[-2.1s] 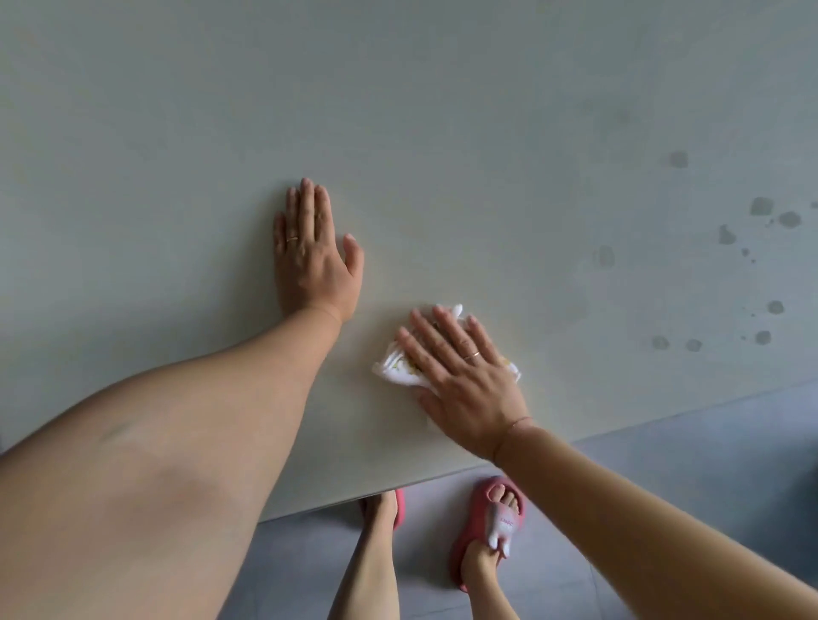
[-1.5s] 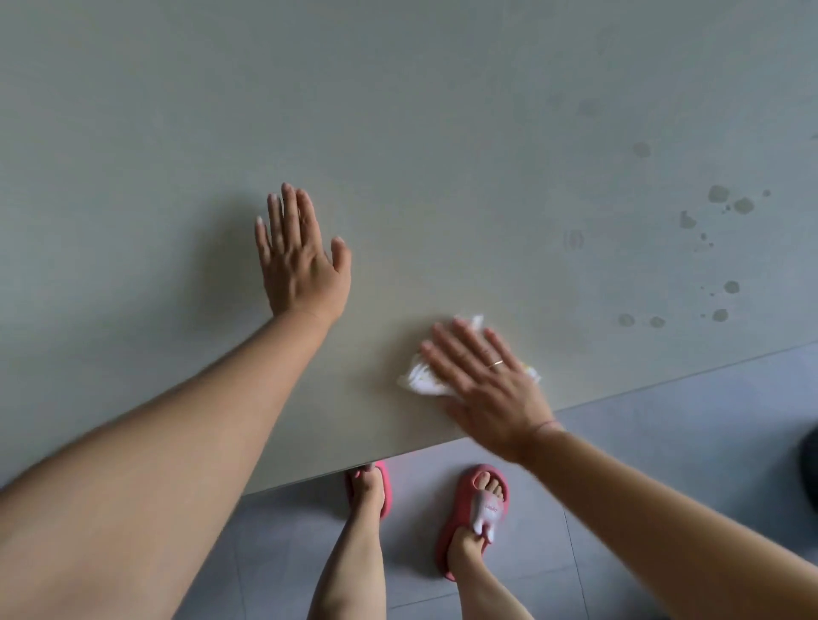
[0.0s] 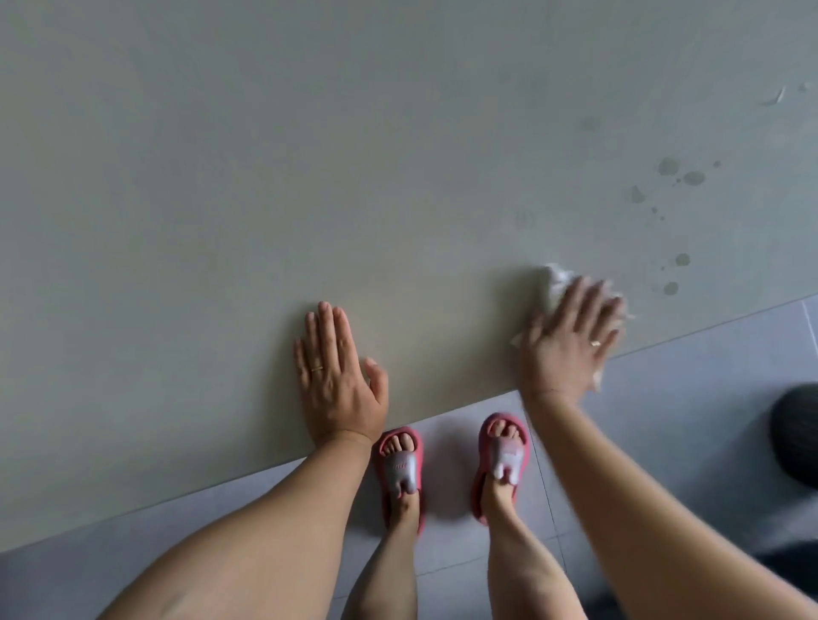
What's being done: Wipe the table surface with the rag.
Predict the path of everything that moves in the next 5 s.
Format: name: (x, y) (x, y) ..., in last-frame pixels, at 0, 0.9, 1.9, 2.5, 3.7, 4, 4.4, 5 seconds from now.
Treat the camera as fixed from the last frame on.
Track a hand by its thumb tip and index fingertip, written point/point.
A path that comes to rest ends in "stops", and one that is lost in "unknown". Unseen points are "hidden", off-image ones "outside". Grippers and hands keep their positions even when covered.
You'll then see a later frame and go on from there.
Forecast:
white patterned rag: (570, 316) (566, 260) (529, 166) (541, 101) (552, 44) (478, 72) (460, 44) (429, 9)
left hand: (362, 361)/(331, 312) (396, 302)/(360, 263) (415, 233)/(383, 191) (414, 234)/(382, 194) (415, 210)/(381, 173) (412, 60)/(370, 31) (404, 65)/(361, 32) (403, 58)/(361, 41)
right hand: (540, 311)/(582, 279) (536, 285)/(533, 234) (509, 199)/(493, 155) (513, 128)/(503, 86) (520, 62)/(529, 10) (454, 105)/(433, 68) (434, 68)/(431, 19) (409, 45)/outside

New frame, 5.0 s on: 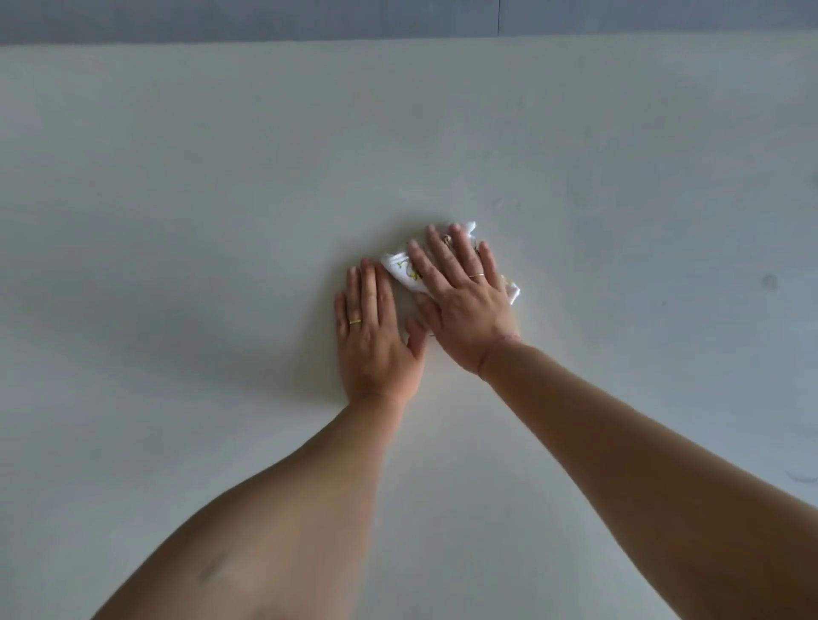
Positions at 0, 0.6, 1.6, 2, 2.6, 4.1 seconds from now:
white patterned rag: (450, 267) (465, 213) (476, 156) (524, 117) (454, 76) (603, 175)
left hand: (407, 309)/(374, 271) (404, 319)/(374, 272) (429, 210)/(391, 168) (426, 212)/(390, 172) (425, 215)/(391, 175) (570, 293)/(534, 252)
right hand: (419, 296)/(413, 245) (443, 234)/(437, 182) (445, 175)/(446, 120) (487, 124)/(507, 71) (427, 79)/(432, 28) (567, 200)/(577, 140)

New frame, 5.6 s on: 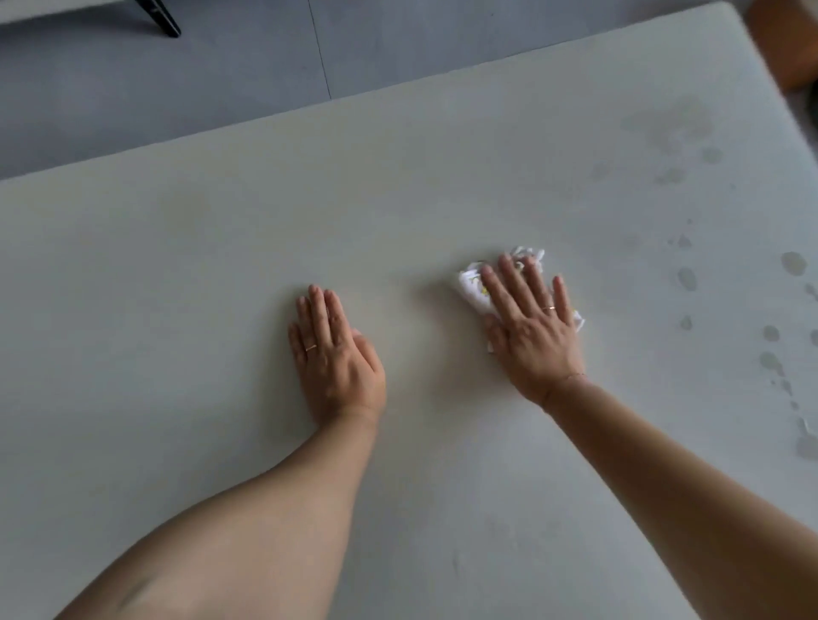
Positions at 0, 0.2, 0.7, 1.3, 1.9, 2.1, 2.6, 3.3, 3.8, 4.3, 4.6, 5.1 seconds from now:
white patterned rag: (519, 294) (569, 303) (595, 344) (576, 406) (600, 463) (552, 495) (626, 523) outside outside outside (817, 611) (810, 551)
left hand: (349, 331)/(326, 298) (349, 334)/(324, 298) (362, 487)/(330, 439) (364, 514)/(334, 461) (363, 523)/(336, 469) (368, 522)/(339, 465) (365, 513)/(338, 464) outside/(334, 612) outside/(336, 613) outside (555, 615)/(508, 550) (566, 510)/(527, 462)
right hand: (493, 316)/(490, 269) (536, 308)/(555, 260) (567, 351)/(578, 303) (548, 428)/(545, 374) (571, 483)/(572, 426) (512, 513)/(533, 457) (601, 536)/(609, 481) outside/(586, 593) outside/(638, 611) outside outside/(802, 567) (776, 579)/(779, 512)

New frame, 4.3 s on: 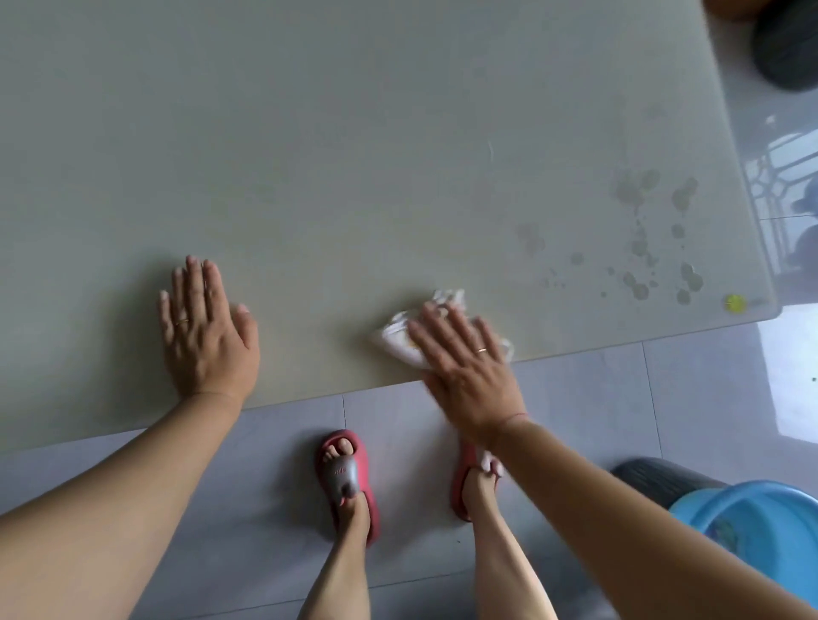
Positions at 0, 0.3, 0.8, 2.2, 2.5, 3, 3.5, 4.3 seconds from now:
white patterned rag: (444, 334) (603, 304) (606, 258) (490, 160) (479, 125) (506, 169) (525, 159) (520, 155)
left hand: (236, 308)/(205, 267) (386, 267)/(360, 227) (418, 213)/(392, 174) (414, 223)/(391, 182) (413, 222)/(393, 185) (488, 134)/(498, 160) (501, 130)/(491, 125) (431, 73)/(412, 48)
right hand: (428, 366)/(418, 321) (572, 314)/(599, 275) (575, 277)/(592, 237) (473, 182)/(464, 136) (490, 133)/(480, 140) (506, 134)/(480, 161) (552, 153)/(556, 153) (469, 158)/(489, 118)

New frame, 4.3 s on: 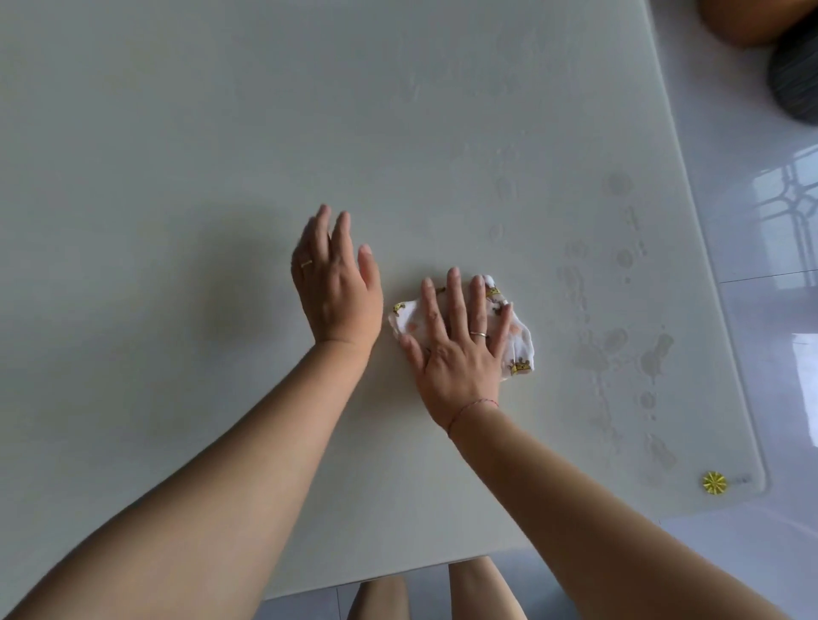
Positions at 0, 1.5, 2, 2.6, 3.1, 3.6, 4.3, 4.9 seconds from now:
white patterned rag: (465, 327) (405, 181) (426, 138) (393, 99) (369, 65) (345, 13) outside outside
left hand: (360, 247)/(340, 217) (331, 230)/(307, 198) (329, 232)/(306, 193) (343, 128)/(313, 103) (346, 135)/(315, 102) (343, 144)/(316, 105) stops
right hand: (408, 332)/(431, 282) (364, 184)/(370, 143) (381, 129)/(396, 88) (351, 116)/(348, 72) (326, 85)/(322, 43) (303, 16)/outside (268, 16)/outside (356, 19)/outside

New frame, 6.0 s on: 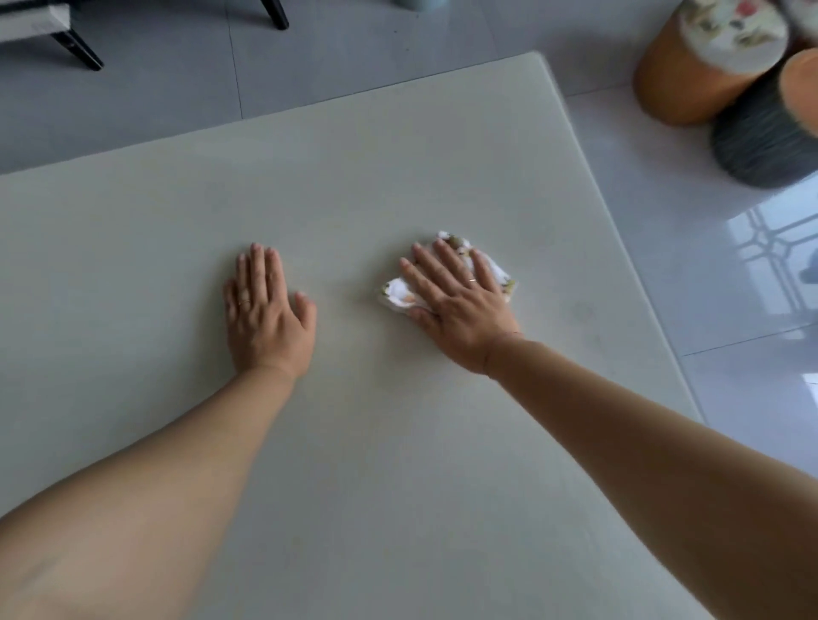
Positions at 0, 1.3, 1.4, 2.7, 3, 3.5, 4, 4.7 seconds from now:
white patterned rag: (446, 279) (534, 441) (534, 471) (658, 596) (695, 467) (629, 356) (592, 260) (491, 250)
left hand: (296, 297)/(267, 256) (424, 465)/(390, 415) (426, 467)/(391, 416) (431, 461)/(392, 410) (472, 389)/(433, 340) (472, 331)/(431, 295) (473, 337)/(432, 299) (472, 339)/(430, 304)
right hand: (415, 305)/(411, 260) (486, 454)/(502, 401) (495, 500)/(493, 444) (602, 609)/(618, 542) (649, 484)/(650, 424) (595, 374)/(590, 323) (555, 272)/(557, 228) (461, 280)/(451, 232)

